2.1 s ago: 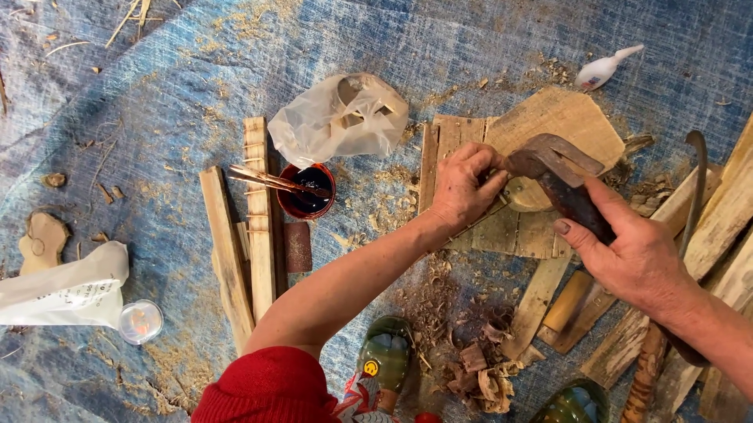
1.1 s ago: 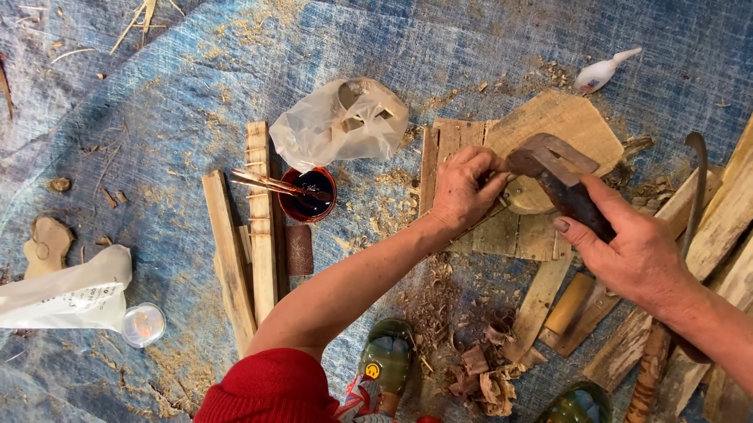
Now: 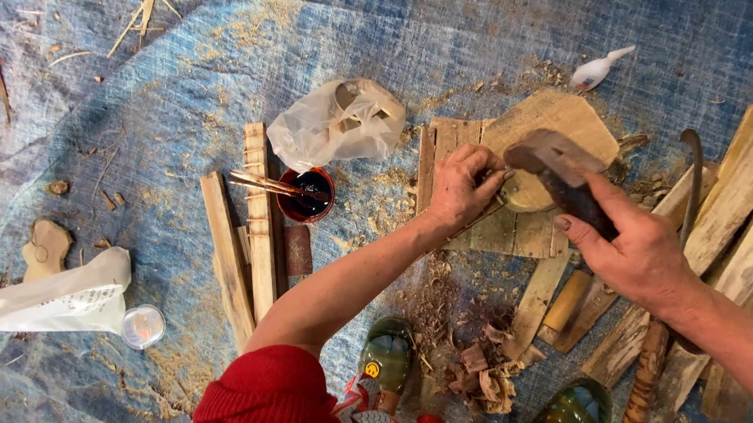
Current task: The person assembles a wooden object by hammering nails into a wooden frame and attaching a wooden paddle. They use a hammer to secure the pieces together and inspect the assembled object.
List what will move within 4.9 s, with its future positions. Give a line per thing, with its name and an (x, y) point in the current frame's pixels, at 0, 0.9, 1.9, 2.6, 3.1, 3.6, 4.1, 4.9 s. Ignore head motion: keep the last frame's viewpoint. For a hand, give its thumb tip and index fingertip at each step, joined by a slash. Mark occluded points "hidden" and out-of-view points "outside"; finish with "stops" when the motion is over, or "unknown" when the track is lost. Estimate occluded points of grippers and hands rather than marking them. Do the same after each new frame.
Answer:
claw hammer with dark handle: (591, 216) (625, 222) (578, 221) (571, 217) (570, 222) (572, 223) (572, 224) (590, 216)
right hand: (566, 227)/(574, 166) (600, 239)/(607, 187) (560, 229)/(582, 175) (557, 227)/(575, 175) (554, 230)/(572, 180) (555, 229)/(571, 179) (555, 229)/(572, 179) (577, 207)/(604, 174)

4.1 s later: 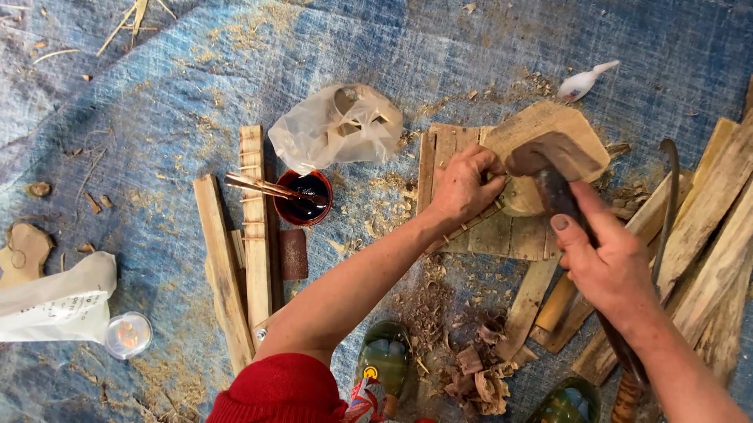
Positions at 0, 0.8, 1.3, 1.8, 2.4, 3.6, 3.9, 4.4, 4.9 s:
claw hammer with dark handle: (571, 223) (586, 217) (587, 217) (584, 221) (568, 223) (590, 256) (599, 272) (605, 306) (626, 329)
wooden toy guitar with octagonal body: (469, 206) (468, 206) (467, 206) (467, 204) (468, 204) (469, 205) (467, 208) (456, 218) (459, 223)
left hand: (498, 180)/(496, 181) (499, 180)/(499, 175) (503, 182)/(501, 175) (504, 179)/(499, 181) (500, 179)/(498, 183) (504, 181)/(502, 179) (500, 187)/(497, 156) (442, 265)/(439, 197) (447, 257)/(442, 199)
right hand: (556, 229)/(570, 181) (574, 208)/(598, 177) (576, 209)/(602, 176) (571, 220)/(591, 177) (554, 227)/(568, 182) (585, 250)/(597, 214) (595, 268)/(608, 233) (603, 301)/(616, 267) (628, 320)/(642, 287)

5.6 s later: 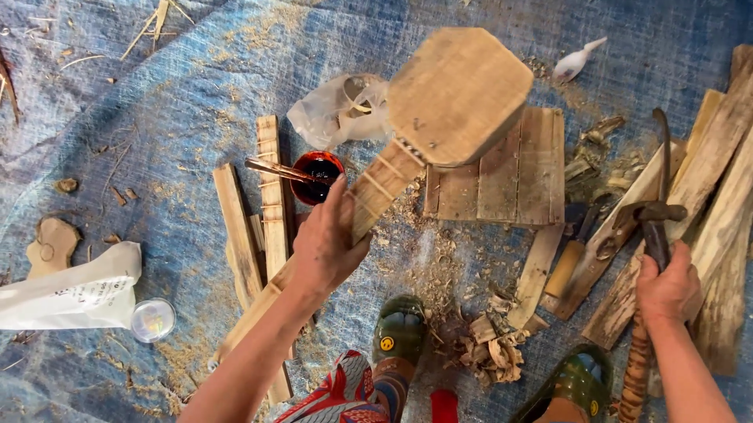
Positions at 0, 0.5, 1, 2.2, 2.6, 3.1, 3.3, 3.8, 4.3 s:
claw hammer with dark handle: (660, 256) (593, 266) (593, 266) (593, 266) (593, 266) (593, 269) (596, 265) (602, 276) (581, 308)
wooden toy guitar with octagonal body: (367, 202) (312, 227) (298, 307) (316, 300) (304, 287) (309, 286) stops
left hand: (365, 235)/(343, 177) (328, 265)/(284, 209) (279, 336)/(281, 288) (306, 331)/(306, 288) (296, 322)/(293, 274) (297, 316)/(297, 269) (301, 314)/(297, 267) (333, 304)/(313, 253) (349, 264)/(338, 241)
right hand: (645, 259)/(674, 242) (468, 258)/(475, 253) (508, 278)/(514, 269) (538, 315)/(545, 308) (591, 303)/(597, 300) (592, 286)/(610, 280) (591, 283)/(615, 274) (598, 277)/(615, 279) (614, 266)/(603, 281)

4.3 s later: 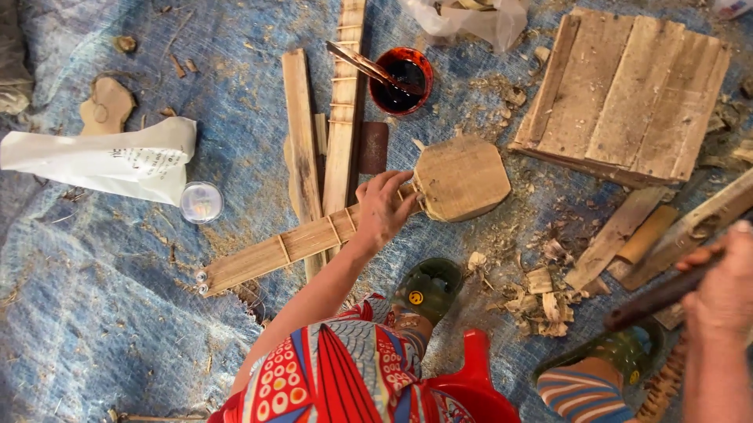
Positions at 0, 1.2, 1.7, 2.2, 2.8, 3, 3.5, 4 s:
claw hammer with dark handle: (706, 273) (653, 294) (641, 291) (631, 278) (551, 264) (526, 259) (521, 252) (517, 248)
wooden toy guitar with octagonal body: (373, 211) (431, 260) (428, 219) (395, 214) (420, 207) (416, 204) stops
left hand: (420, 199)/(409, 173) (437, 262)/(441, 239) (433, 223)/(440, 203) (395, 230)/(408, 188) (441, 234)/(450, 179) (466, 231)/(470, 179) (481, 207)/(481, 196) (482, 203)/(478, 199)
right hand: (741, 232)/(719, 249) (623, 296)/(640, 287) (604, 299)/(617, 295) (594, 288)/(607, 282) (533, 263)/(532, 278) (519, 256)/(513, 275) (514, 252)/(509, 270) (507, 249)/(505, 269)

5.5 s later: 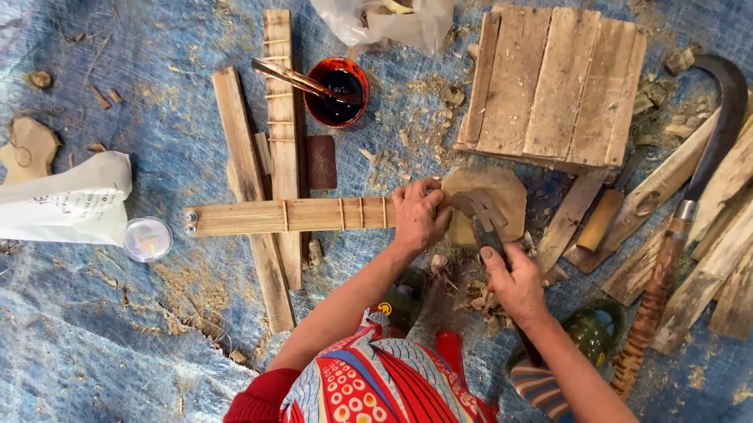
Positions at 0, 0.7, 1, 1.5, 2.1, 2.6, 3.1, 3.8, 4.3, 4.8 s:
left hand: (451, 207)/(446, 203) (449, 208)/(446, 205) (452, 221)/(444, 186) (418, 232)/(416, 189) (414, 231)/(416, 192) (415, 230)/(417, 190) (416, 230)/(417, 191) (417, 224)/(417, 189) stops
right hand: (489, 247)/(486, 261) (494, 253)/(489, 269) (497, 255)/(493, 271) (493, 250)/(489, 266) (488, 245)/(485, 265) (493, 245)/(486, 264) (508, 247)/(492, 267) (498, 246)/(489, 276) (501, 248)/(492, 277) (479, 245)/(483, 250)

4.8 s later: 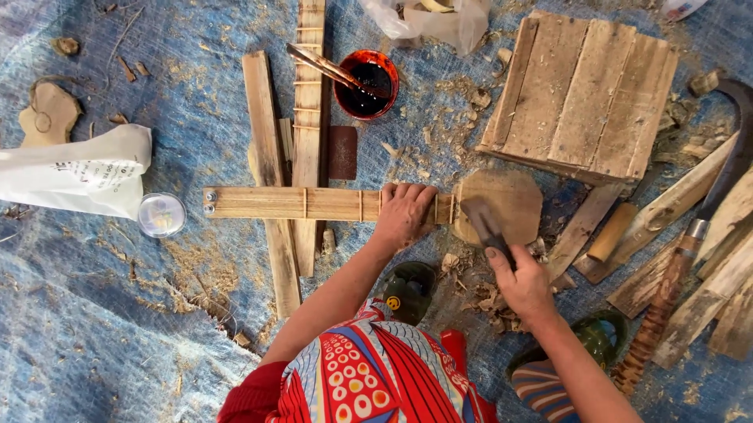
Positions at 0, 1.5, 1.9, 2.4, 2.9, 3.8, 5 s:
claw hammer with dark handle: (506, 261) (499, 269) (502, 273) (506, 278) (507, 268) (500, 261) (518, 251)
left hand: (430, 226)/(433, 190) (431, 223)/(435, 189) (431, 224)/(435, 188) (432, 224)/(436, 188) (461, 211)/(461, 200) (463, 205)/(460, 207) (463, 205)/(462, 202)
right hand: (494, 252)/(496, 257) (495, 254)/(487, 284) (499, 255)/(489, 287) (509, 264)/(496, 287) (506, 264)/(500, 277) (496, 246)/(490, 270) (520, 240)/(501, 263)

